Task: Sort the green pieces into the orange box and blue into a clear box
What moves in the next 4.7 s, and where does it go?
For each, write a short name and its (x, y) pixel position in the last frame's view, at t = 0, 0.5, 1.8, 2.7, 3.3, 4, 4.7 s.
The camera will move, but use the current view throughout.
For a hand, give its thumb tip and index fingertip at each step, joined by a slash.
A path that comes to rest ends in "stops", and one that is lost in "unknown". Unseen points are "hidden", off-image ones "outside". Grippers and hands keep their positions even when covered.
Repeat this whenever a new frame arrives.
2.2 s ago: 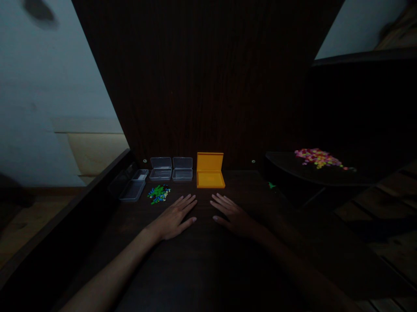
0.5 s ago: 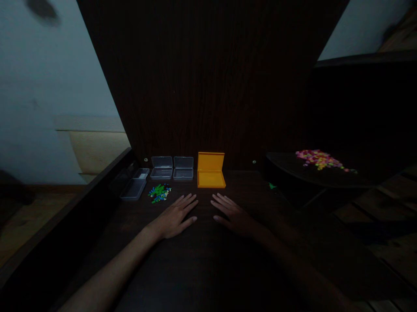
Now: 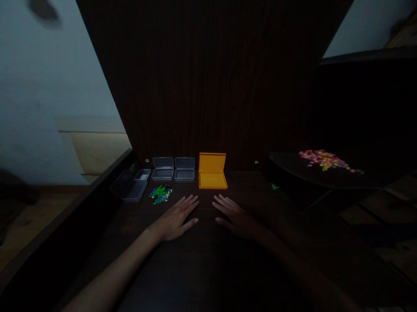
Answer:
pile of small green and blue pieces: (160, 194) (160, 194) (160, 194) (160, 194) (160, 194) (165, 194) (170, 195)

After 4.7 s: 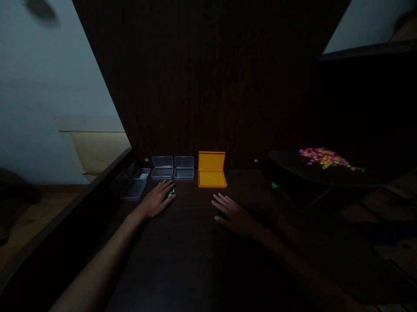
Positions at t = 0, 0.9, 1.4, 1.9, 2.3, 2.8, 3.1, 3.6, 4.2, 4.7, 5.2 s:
pile of small green and blue pieces: (169, 194) (194, 212) (209, 228) (203, 224) (204, 223) (208, 226) (209, 229) (208, 226) (207, 223) (203, 225) (202, 224)
left hand: (175, 197)/(175, 185) (199, 218)/(204, 202) (217, 242)/(223, 217) (195, 209)/(202, 195) (204, 231)/(208, 203) (216, 236)/(219, 208) (217, 243)/(221, 213) unknown
right hand: (216, 220)/(210, 202) (216, 219)/(211, 202) (218, 213)/(211, 198) (218, 215)/(211, 200) (208, 233)/(201, 209) (220, 216)/(214, 194) (220, 214)/(212, 196) (220, 213)/(212, 198) (217, 218)/(208, 203) (215, 223)/(206, 208) (216, 228)/(206, 216)

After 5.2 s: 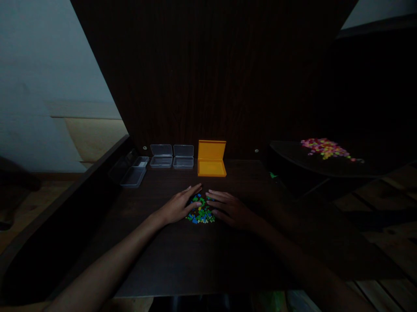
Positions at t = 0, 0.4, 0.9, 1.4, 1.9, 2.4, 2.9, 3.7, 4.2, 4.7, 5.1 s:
left hand: (201, 203)/(202, 185) (199, 204)/(202, 188) (200, 211)/(202, 189) (198, 217)/(204, 190) (201, 210)/(204, 190) (197, 202)/(203, 190) (197, 201)/(203, 190) (192, 199)/(200, 199) (191, 201)/(204, 201) (190, 198)/(201, 195) (190, 197)/(197, 197)
right hand: (215, 214)/(205, 203) (215, 217)/(206, 209) (215, 218)/(207, 211) (215, 222)/(208, 216) (215, 220)/(207, 212) (213, 219)/(205, 211) (213, 209)/(206, 200) (213, 208)/(206, 200) (214, 208)/(207, 201) (219, 196)/(215, 195) (219, 199)/(213, 197)

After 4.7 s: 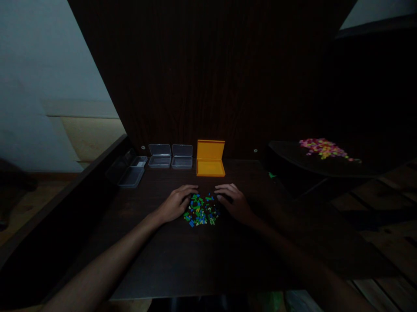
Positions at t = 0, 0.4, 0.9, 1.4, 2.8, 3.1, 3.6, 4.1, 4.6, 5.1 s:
left hand: (189, 198)/(200, 195) (188, 197)/(196, 197) (188, 198)/(196, 200) (191, 198)/(197, 197) (194, 201)/(198, 199) (192, 201)/(197, 200) (190, 201)/(199, 200) (191, 199)/(198, 200) (199, 207)/(206, 201) (192, 201)/(200, 195)
right hand: (218, 196)/(214, 195) (218, 199)/(211, 197) (216, 203)/(211, 203) (216, 203)/(211, 203) (219, 200)/(215, 199) (218, 206)/(213, 206) (221, 205)/(210, 200) (218, 207)/(208, 203) (215, 210)/(207, 202) (217, 205)/(211, 200)

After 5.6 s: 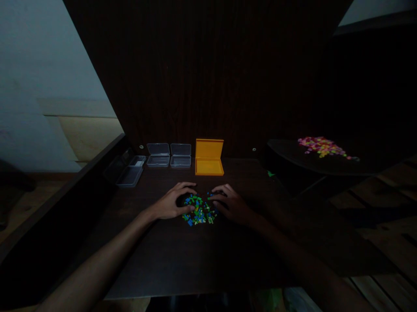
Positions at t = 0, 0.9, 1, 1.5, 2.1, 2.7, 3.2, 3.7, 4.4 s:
orange hinged box: (209, 158) (209, 158) (209, 158) (209, 158) (210, 158) (208, 163) (206, 167) stops
left hand: (194, 209)/(198, 196) (194, 205)/(195, 206) (195, 204)/(195, 206) (192, 189)/(195, 182) (196, 181)/(201, 175) (193, 180)/(199, 181) (191, 180)/(192, 189) (190, 181)/(192, 190) (191, 184)/(194, 185)
right hand: (215, 204)/(209, 201) (215, 199)/(213, 199) (215, 198)/(213, 197) (224, 180)/(222, 172) (221, 157)/(221, 155) (219, 158)/(218, 161) (218, 162)/(218, 165) (218, 163)/(219, 166) (218, 177)/(220, 183)

